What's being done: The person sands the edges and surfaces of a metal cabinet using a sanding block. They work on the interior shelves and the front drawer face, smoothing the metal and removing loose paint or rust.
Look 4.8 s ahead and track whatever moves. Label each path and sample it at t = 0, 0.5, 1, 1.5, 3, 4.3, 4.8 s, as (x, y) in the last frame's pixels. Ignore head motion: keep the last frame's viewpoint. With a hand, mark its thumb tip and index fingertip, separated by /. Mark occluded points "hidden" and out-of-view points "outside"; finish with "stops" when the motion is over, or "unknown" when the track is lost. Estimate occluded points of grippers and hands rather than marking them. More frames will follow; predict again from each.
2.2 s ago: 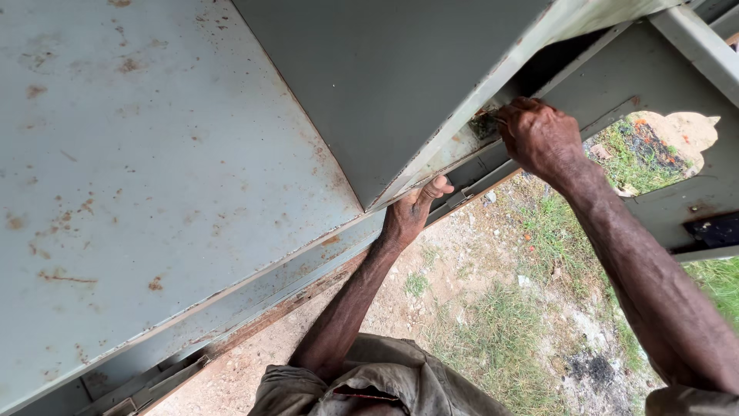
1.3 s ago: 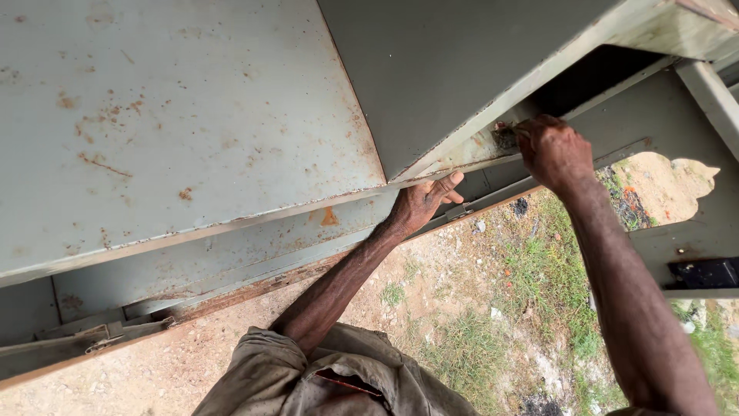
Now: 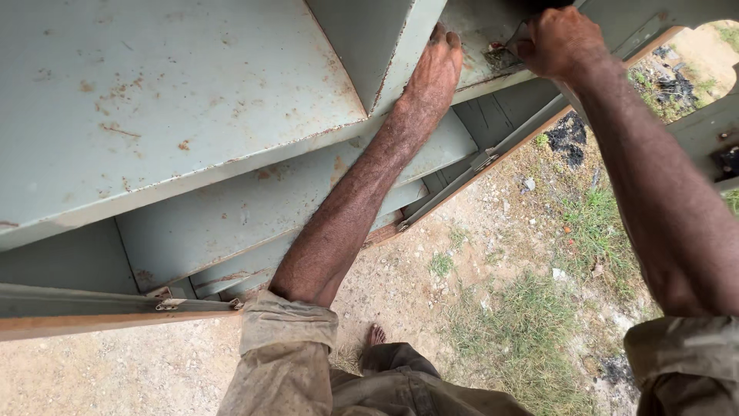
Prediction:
flat grey sanding block: (512, 40) (514, 42) (519, 43) (525, 56) (522, 37) (511, 7) hidden
left hand: (442, 74)/(449, 36) (451, 63)/(451, 27) (448, 64)/(453, 27) (445, 66)/(451, 28) (461, 62)/(469, 31) (452, 55)/(457, 27) (445, 57)/(456, 31)
right hand: (517, 59)/(533, 54) (523, 58)/(524, 51) (541, 61)/(555, 62) (526, 64)/(524, 46) (523, 54)/(529, 33) (505, 11)/outside (526, 21)/(527, 4)

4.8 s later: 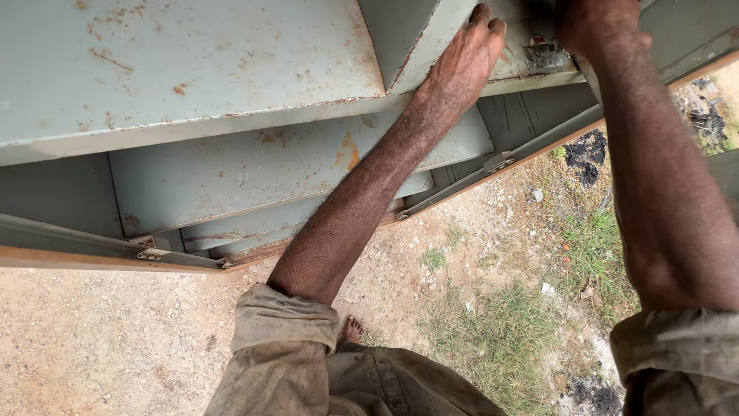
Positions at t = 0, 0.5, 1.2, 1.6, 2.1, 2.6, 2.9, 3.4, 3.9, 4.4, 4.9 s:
flat grey sanding block: hidden hidden (561, 29) (569, 32) (558, 24) (560, 24) (549, 10) (561, 23) (560, 26) (567, 32) (572, 21)
left hand: (475, 49)/(490, 22) (476, 53)/(493, 21) (470, 47)/(495, 8) (478, 36)/(497, 1) (478, 53)/(489, 18) (485, 58)/(498, 17) (482, 47)/(491, 12) (486, 43)/(489, 11) (490, 44)/(494, 22) (485, 41)/(491, 15) (488, 50)/(492, 17)

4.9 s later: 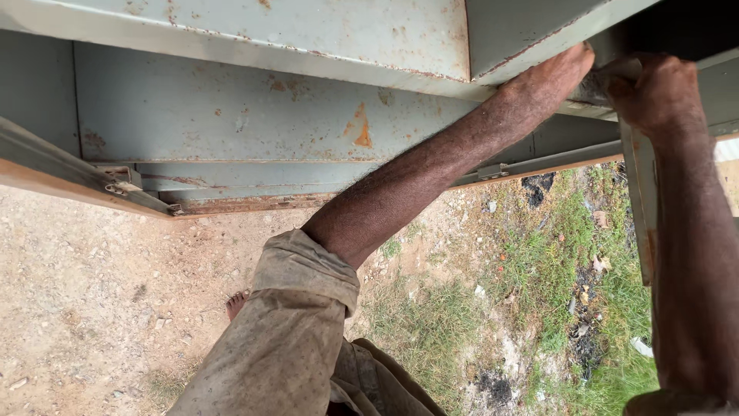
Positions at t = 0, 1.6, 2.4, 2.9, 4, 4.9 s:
flat grey sanding block: (621, 72) (630, 29) (615, 72) (691, 136) (655, 57) (659, 31)
left hand: (542, 75)/(559, 45) (530, 56)/(550, 32) (547, 27)/outside (593, 56)/(600, 45) (570, 40)/(549, 32) outside
right hand: (614, 77)/(611, 73) (629, 29)/(629, 18) (613, 96)/(621, 76) (656, 151)/(660, 133) (655, 76)/(665, 60) (651, 31)/(670, 12)

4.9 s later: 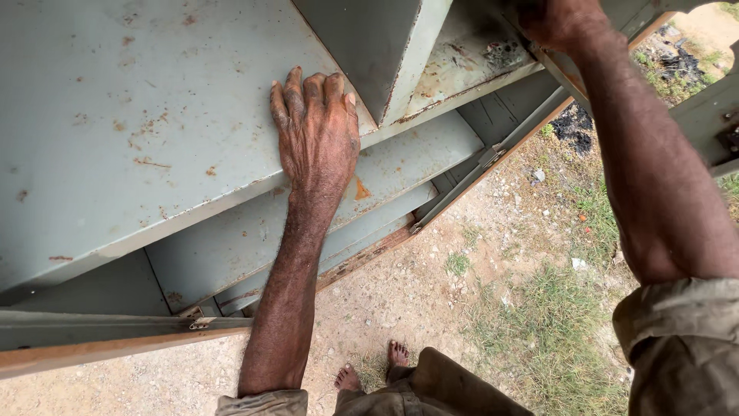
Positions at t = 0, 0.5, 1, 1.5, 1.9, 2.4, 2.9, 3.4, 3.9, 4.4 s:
flat grey sanding block: (520, 14) (536, 40) (513, 57) (510, 53) (497, 38) (500, 40) (516, 47) (516, 45) (532, 20) (550, 11)
left hand: (351, 100)/(335, 78) (364, 99)/(346, 73) (431, 77)/(378, 20) (420, 78)/(374, 23) (418, 78)/(377, 30) (421, 78)/(387, 32) (424, 82)/(391, 37) (422, 82)/(391, 38) (420, 84)/(384, 36) (421, 82)/(386, 30)
right hand: (512, 18)/outside (535, 55)/(531, 40) (518, 57)/(512, 46) (510, 55)/(502, 45) (513, 58)/(500, 41) (517, 57)/(507, 46) (524, 67)/(512, 54) (518, 66)/(503, 50) (534, 37)/(531, 15) (536, 38)/(541, 12)

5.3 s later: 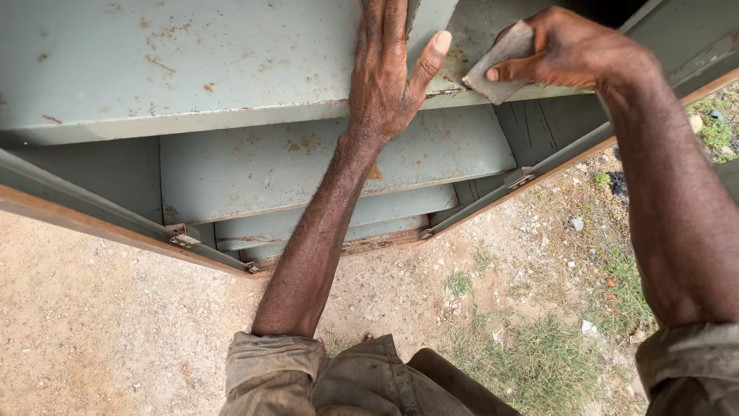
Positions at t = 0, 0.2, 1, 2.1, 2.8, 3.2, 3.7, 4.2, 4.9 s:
flat grey sanding block: (503, 64) (548, 30) (555, 52) (581, 64) (579, 48) (582, 57) (559, 41) stops
left hand: (449, 53)/outside (447, 54)/outside (469, 55)/outside (442, 57)/outside (436, 57)/outside (434, 55)/outside (436, 56)/outside (443, 58)/(426, 5) (449, 59)/(424, 15)
right hand: (503, 80)/(527, 71) (540, 27)/(544, 4) (561, 54)/(564, 41) (586, 76)/(597, 64) (577, 65)/(591, 54) (580, 68)/(597, 59) (567, 59)/(572, 51) (571, 60)/(578, 52) (555, 56)/(548, 47)

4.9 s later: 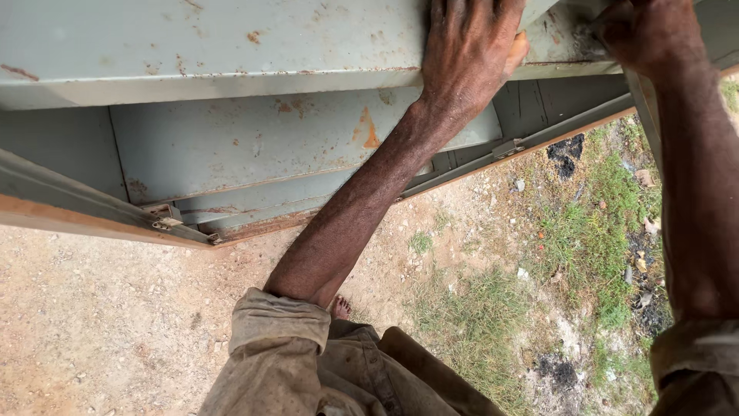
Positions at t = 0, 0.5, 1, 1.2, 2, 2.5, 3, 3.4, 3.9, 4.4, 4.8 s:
flat grey sanding block: (612, 21) (544, 241) (482, 322) (494, 316) (527, 308) (534, 227) (574, 222) (617, 203) (658, 119) (646, 110) (672, 96)
small metal door with arched cutout: (649, 121) (649, 121) (649, 121) (649, 121) outside (689, 99) (674, 52) (669, 27) stops
left hand: (519, 31)/outside (603, 119)/(651, 33) (611, 218)/(583, 178) (642, 112)/(633, 55) outside (738, 217)/(736, 167) (701, 91)/outside (672, 89)/outside (631, 54)/outside (593, 48)/(544, 1) (587, 56)/(542, 10)
right hand: (603, 37)/(595, 27) (544, 243)/(538, 233) (479, 307)/(476, 303) (488, 307)/(483, 305) (532, 304)/(523, 302) (541, 230)/(528, 219) (580, 225)/(569, 208) (619, 206)/(622, 189) (649, 114)/(695, 100) (645, 102)/(677, 88) (653, 101)/(683, 88)

